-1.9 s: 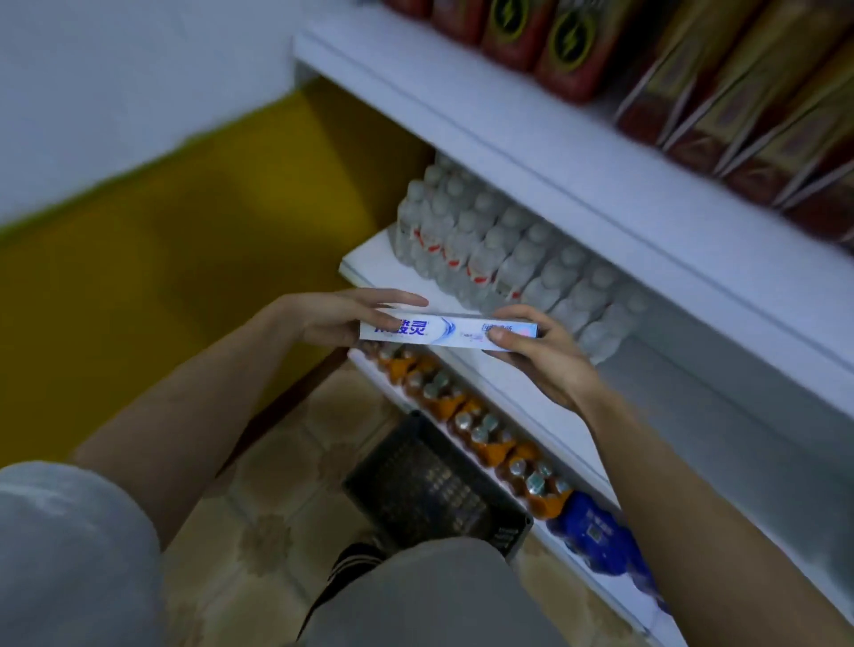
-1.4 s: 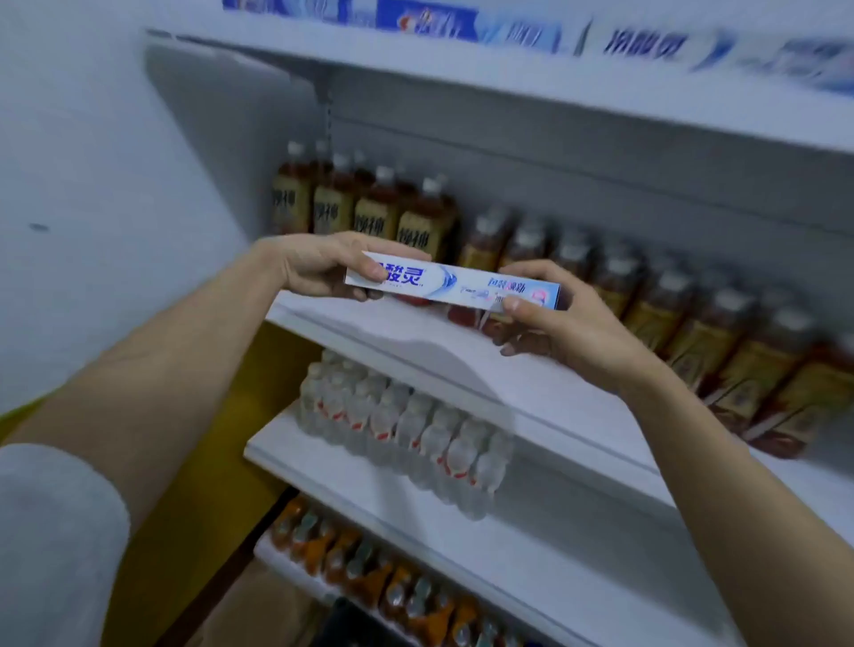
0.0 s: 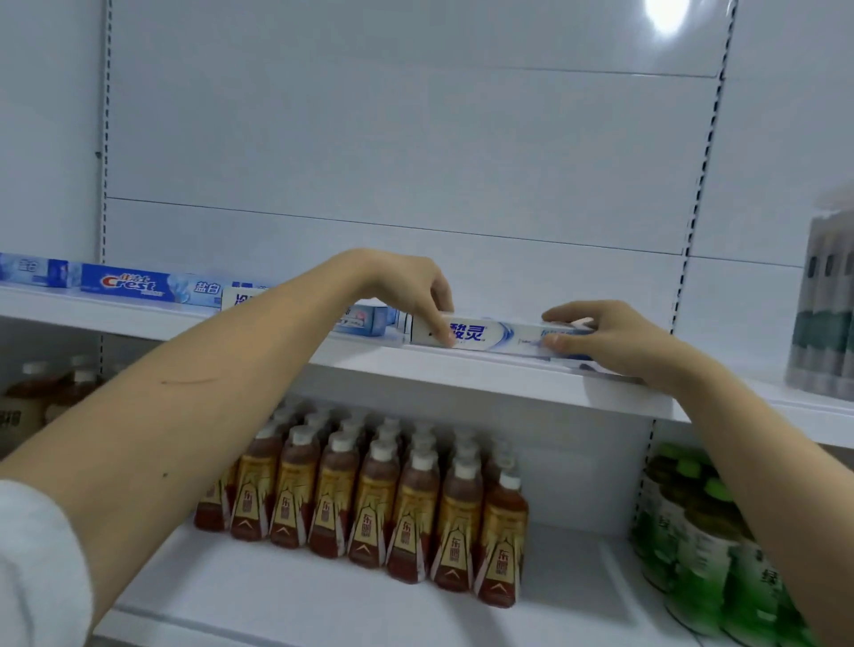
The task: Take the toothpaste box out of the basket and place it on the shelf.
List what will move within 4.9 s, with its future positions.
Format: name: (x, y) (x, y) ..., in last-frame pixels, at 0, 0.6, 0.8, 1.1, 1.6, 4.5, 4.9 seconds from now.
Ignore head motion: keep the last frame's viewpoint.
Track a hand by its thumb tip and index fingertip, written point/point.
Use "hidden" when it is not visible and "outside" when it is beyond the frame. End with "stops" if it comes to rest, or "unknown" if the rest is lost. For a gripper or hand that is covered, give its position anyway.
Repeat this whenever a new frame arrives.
white Lengsuanling toothpaste box: (500, 337) (479, 334) stops
blue Crest toothpaste box: (27, 269) (27, 269) (27, 269) (27, 269) (27, 269) (98, 276) (98, 277)
left hand: (455, 337)/(449, 323) (376, 257)/(362, 260) (210, 219)/(217, 235) outside outside (106, 234)/(106, 267) (105, 234)/(106, 264)
right hand: (541, 337)/(538, 317) (503, 265)/(505, 261) (366, 224)/(375, 221) (17, 180)/(71, 195) outside unknown

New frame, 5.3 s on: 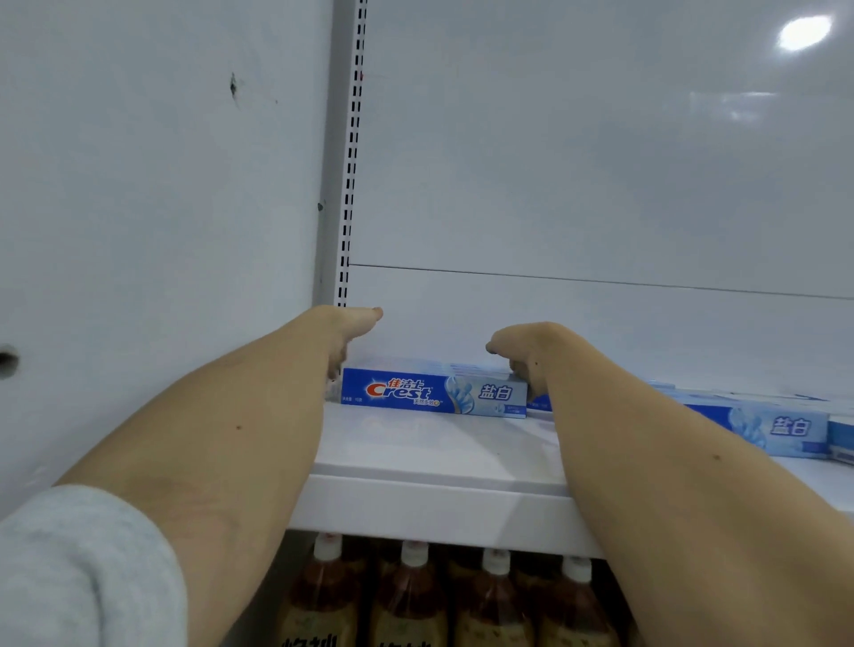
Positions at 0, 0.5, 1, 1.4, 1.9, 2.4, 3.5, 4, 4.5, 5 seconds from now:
blue Crest toothpaste box: (432, 393) (433, 393) (434, 393) (605, 417) (605, 417) (605, 417) hidden (453, 389) (449, 390) (458, 392)
blue Crest toothpaste box: (734, 424) (734, 424) (734, 424) (734, 424) (747, 430) (645, 407) hidden (615, 406) (614, 405) (642, 405)

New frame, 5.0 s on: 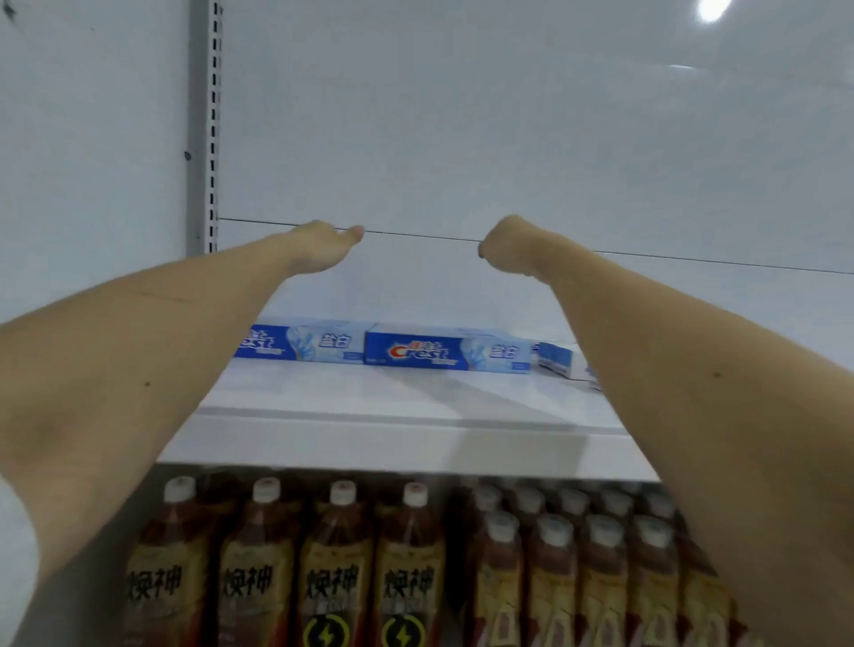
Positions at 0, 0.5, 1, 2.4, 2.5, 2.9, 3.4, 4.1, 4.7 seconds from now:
white Lengsuanling toothpaste box: (750, 397) (750, 397) (722, 389) (620, 381) (622, 380) (620, 380) (617, 381) (655, 377) (655, 377)
left hand: (364, 227)/(333, 238) (794, 348)/(691, 335) (728, 397)/(654, 351) (543, 320)/(479, 341) (543, 318)/(484, 352) (541, 318)/(480, 332) (537, 317)/(479, 331) (592, 262)/(525, 280) outside
right hand: (492, 251)/(492, 256) (849, 335)/(766, 336) (793, 404)/(758, 375) (649, 331)/(656, 349) (656, 332)/(654, 341) (635, 333)/(649, 354) (621, 337)/(632, 348) (783, 277)/(745, 281) outside

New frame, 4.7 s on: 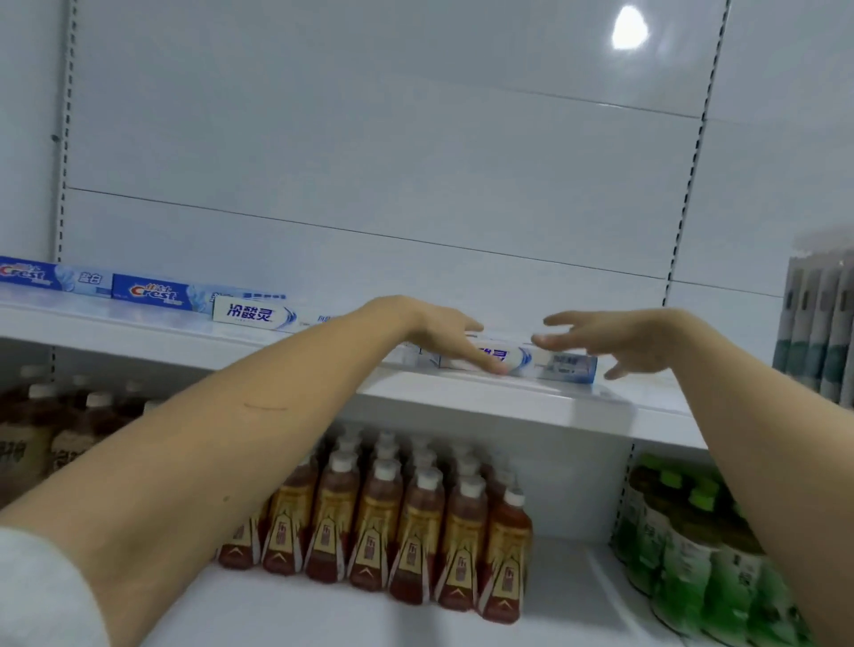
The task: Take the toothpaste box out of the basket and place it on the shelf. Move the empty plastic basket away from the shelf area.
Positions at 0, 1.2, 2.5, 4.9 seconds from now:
white Lengsuanling toothpaste box: (516, 359) (451, 345) (443, 348) hidden
left hand: (504, 362)/(476, 327) (385, 293)/(341, 309) (370, 257)/(338, 277) unknown
right hand: (530, 344)/(540, 326) (481, 326)/(490, 338) (474, 286)/(484, 291) outside

